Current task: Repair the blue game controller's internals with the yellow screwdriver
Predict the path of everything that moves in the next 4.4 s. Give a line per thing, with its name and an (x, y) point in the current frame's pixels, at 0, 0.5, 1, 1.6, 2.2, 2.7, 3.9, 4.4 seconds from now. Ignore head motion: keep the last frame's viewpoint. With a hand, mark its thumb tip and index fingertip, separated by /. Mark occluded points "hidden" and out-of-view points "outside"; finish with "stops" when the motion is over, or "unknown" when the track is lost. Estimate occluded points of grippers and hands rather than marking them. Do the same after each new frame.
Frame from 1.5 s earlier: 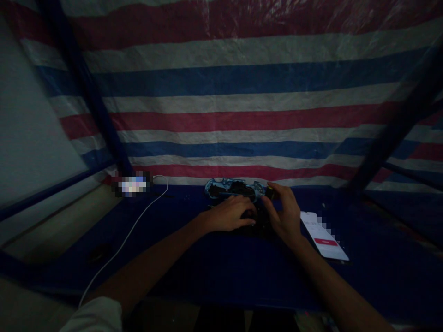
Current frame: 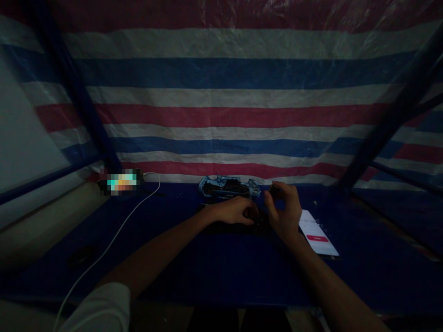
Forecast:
left hand: (253, 224)/(257, 218) (253, 221)/(257, 221) (246, 238)/(257, 220) (246, 228)/(256, 219) stops

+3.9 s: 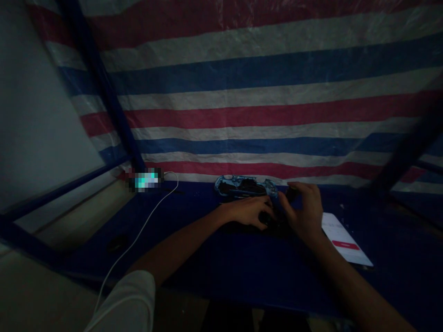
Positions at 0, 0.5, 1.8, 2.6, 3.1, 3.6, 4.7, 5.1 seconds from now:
yellow and black screwdriver: (287, 197) (292, 198) (301, 199) (300, 197) hidden hidden (299, 196) (298, 196)
left hand: (266, 228)/(278, 222) (267, 227)/(278, 221) (277, 224)/(277, 218) (204, 182)/(207, 181) (200, 183)/(203, 183) (204, 188)/(205, 188) (199, 191)/(199, 190) (200, 194)/(199, 194)
right hand: (282, 193)/(288, 184) (291, 194)/(289, 185) (297, 192)/(310, 185) (296, 192)/(311, 185) unknown

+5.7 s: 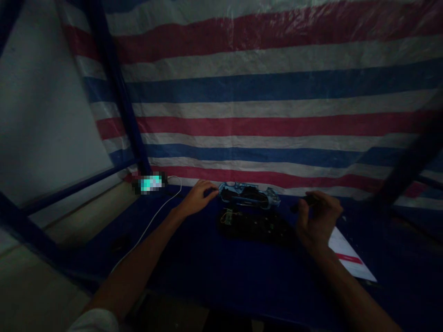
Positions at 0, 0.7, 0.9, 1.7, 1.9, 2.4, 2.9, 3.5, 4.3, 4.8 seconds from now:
yellow and black screwdriver: (294, 204) (286, 203) (287, 205) stops
left hand: (218, 191)/(218, 191) (246, 231)/(248, 213) stops

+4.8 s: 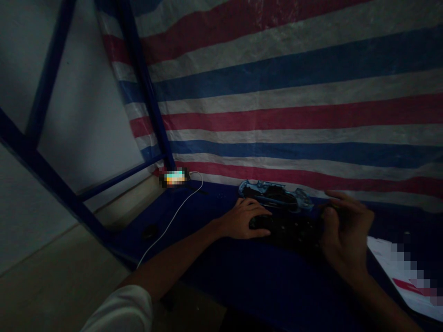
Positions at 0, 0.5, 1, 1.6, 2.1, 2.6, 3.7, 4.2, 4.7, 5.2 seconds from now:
yellow and black screwdriver: (320, 213) (324, 212) (324, 215) (330, 215) (327, 219) (328, 216) (327, 215) (328, 217) (328, 214) (322, 213)
left hand: (270, 236)/(273, 216) (271, 237)/(274, 216) (270, 237)/(274, 216) (271, 236)/(273, 215) (271, 236)/(273, 215) (271, 236)/(274, 215) (297, 250)/(293, 223) (300, 244)/(297, 234) (302, 241)/(301, 236) (302, 243)/(298, 234)
right hand: (326, 209)/(332, 201) (320, 208)/(322, 203) (319, 208)/(327, 207) (323, 211)/(337, 211) (318, 210)/(324, 204) (322, 209)/(334, 205) (322, 208)/(330, 201) (324, 210)/(330, 201) (330, 212)/(327, 199) (326, 211)/(325, 199)

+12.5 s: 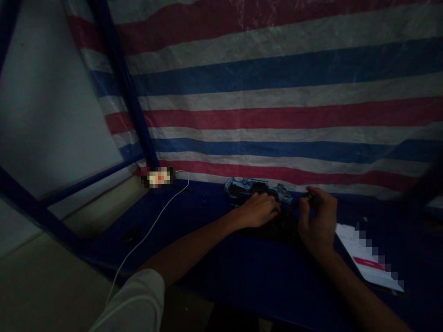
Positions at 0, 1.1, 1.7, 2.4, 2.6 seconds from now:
yellow and black screwdriver: (301, 200) (298, 197) (290, 191) (287, 190) (286, 190)
right hand: (302, 200)/(308, 187) (300, 198)/(303, 185) (284, 187)/(287, 180) (282, 183)/(286, 179) (281, 183)/(286, 179)

